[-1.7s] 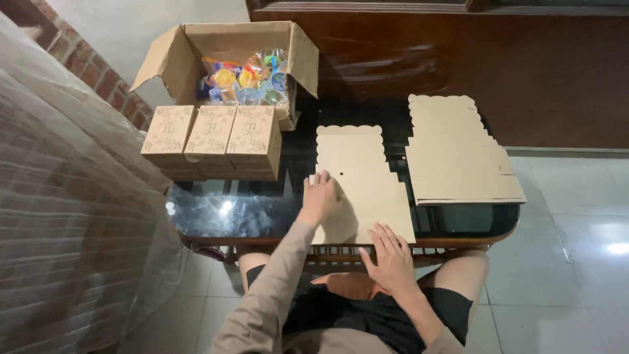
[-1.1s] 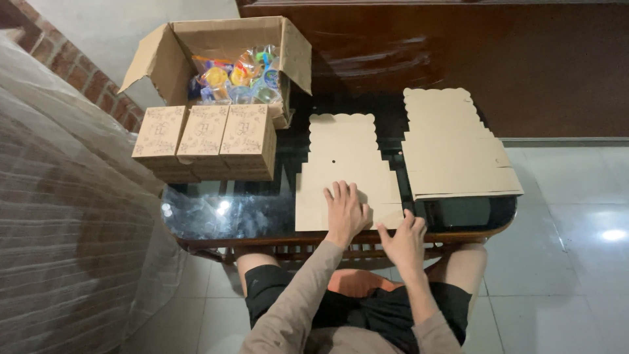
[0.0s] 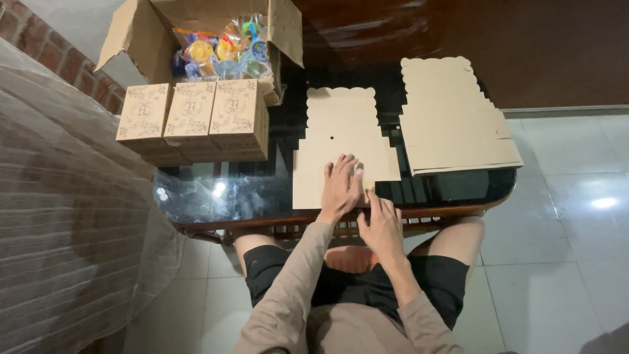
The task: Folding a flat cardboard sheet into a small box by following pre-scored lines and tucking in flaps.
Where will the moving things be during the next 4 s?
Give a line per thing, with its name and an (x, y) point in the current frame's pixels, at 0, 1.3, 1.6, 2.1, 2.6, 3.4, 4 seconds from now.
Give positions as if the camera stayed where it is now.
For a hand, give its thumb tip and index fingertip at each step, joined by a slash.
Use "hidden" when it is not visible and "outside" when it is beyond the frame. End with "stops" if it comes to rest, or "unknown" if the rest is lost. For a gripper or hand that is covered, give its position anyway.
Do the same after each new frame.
left hand: (361, 173)/(359, 162) (365, 197)/(368, 187) (365, 198)/(363, 171) (363, 193)/(367, 170) (369, 182)/(364, 160) (369, 183)/(365, 160) (370, 184)/(372, 163)
right hand: (363, 215)/(369, 192) (372, 232)/(378, 208) (375, 213)/(376, 191) (368, 221)/(376, 201) (382, 192)/(407, 178) (376, 186)/(403, 179) (368, 187)/(379, 166)

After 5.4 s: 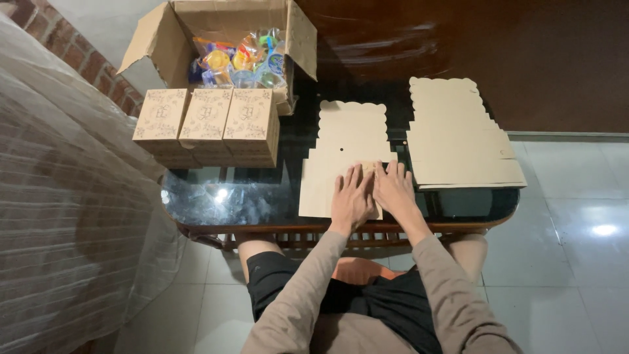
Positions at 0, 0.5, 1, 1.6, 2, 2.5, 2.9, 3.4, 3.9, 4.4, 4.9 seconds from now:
left hand: (370, 196)/(373, 174) (369, 192)/(373, 171) (368, 191)/(373, 172) (369, 193)/(372, 171) (367, 191)/(372, 171) (368, 193)/(370, 172) (366, 191)/(363, 159) (367, 188)/(371, 160) stops
right hand: (377, 181)/(379, 166) (378, 208)/(380, 192) (376, 197)/(379, 181) (373, 175)/(399, 161) (373, 176)/(390, 160) (373, 177)/(364, 161) (375, 176)/(380, 156) (375, 178)/(372, 163) (378, 176)/(376, 157) (389, 170)/(377, 144) (387, 203)/(378, 174)

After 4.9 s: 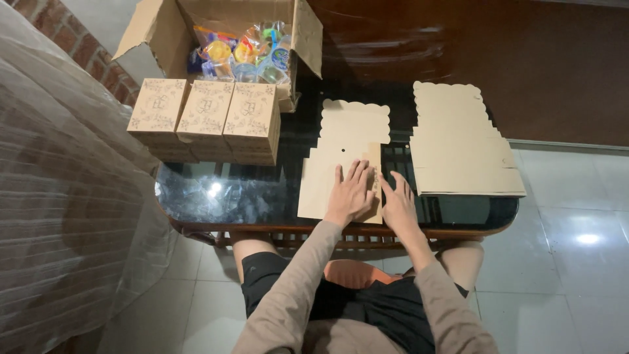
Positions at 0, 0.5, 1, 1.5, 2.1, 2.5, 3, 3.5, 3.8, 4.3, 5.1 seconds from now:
right hand: (389, 208)/(381, 178) (391, 211)/(381, 182) (385, 187)/(381, 159) (369, 154)/(394, 143) (369, 158)/(381, 145) (375, 143)/(398, 133) (373, 144)/(380, 130) (378, 139)/(379, 128) stops

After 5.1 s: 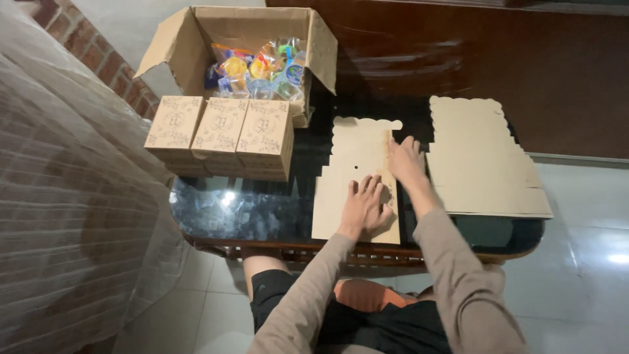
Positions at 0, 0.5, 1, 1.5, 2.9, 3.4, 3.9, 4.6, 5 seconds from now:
left hand: (387, 209)/(382, 189) (387, 208)/(382, 192) (385, 208)/(380, 190) (384, 208)/(380, 189) (386, 206)/(381, 187) (355, 178)/(355, 170) (344, 176)/(346, 167) (348, 177)/(350, 169) (348, 177)/(352, 171)
right hand: (391, 153)/(391, 142) (392, 174)/(392, 156) (388, 142)/(393, 132) (387, 140)/(391, 126) (396, 248)/(395, 232) (355, 267)/(351, 245) (362, 227)/(361, 195) (362, 185)/(379, 168) (368, 174)/(383, 158)

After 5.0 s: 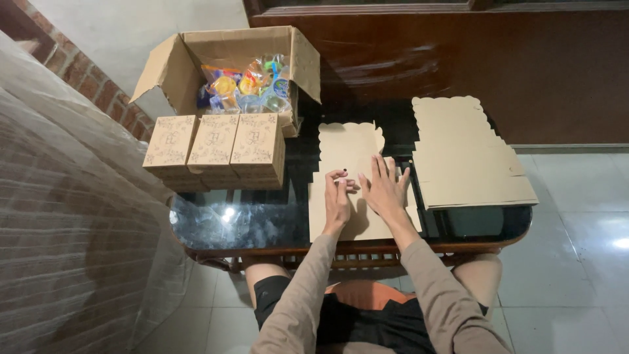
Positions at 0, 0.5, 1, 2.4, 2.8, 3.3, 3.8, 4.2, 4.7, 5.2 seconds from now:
left hand: (340, 179)/(344, 173) (344, 177)/(346, 172) (344, 179)/(347, 173) (325, 223)/(303, 210) (348, 237)/(344, 217) (345, 233)/(339, 213) (347, 241)/(338, 222) (351, 239)/(337, 219) (350, 236)/(337, 218) (350, 247)/(339, 233)
right hand: (359, 175)/(373, 158) (357, 175)/(365, 159) (357, 187)/(371, 171) (339, 217)/(375, 187) (356, 218)/(375, 187) (354, 209)/(373, 187) (347, 210)/(374, 187) (348, 212)/(373, 186) (349, 210)/(375, 187) (345, 208)/(375, 187)

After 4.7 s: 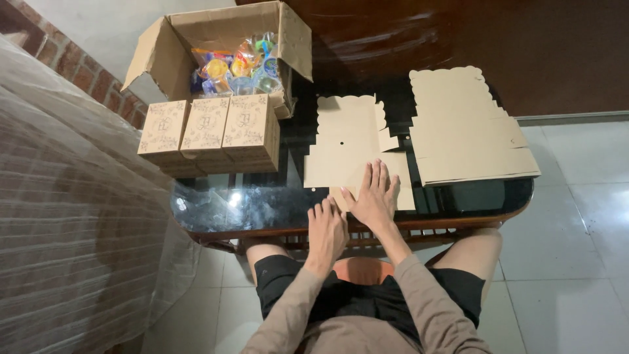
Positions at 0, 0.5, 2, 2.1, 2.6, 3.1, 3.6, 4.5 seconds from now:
left hand: (344, 215)/(331, 198) (343, 225)/(333, 213) (349, 198)/(339, 178) (350, 194)/(341, 177) (346, 181)/(341, 172) (352, 202)/(341, 190) (343, 174)/(339, 157) (340, 213)/(340, 187)
right hand: (342, 189)/(368, 166) (338, 187)/(369, 166) (349, 190)/(341, 177) (347, 188)/(342, 177) (354, 196)/(346, 178) (353, 192)/(344, 174) (358, 197)/(347, 178) (337, 181)/(342, 166)

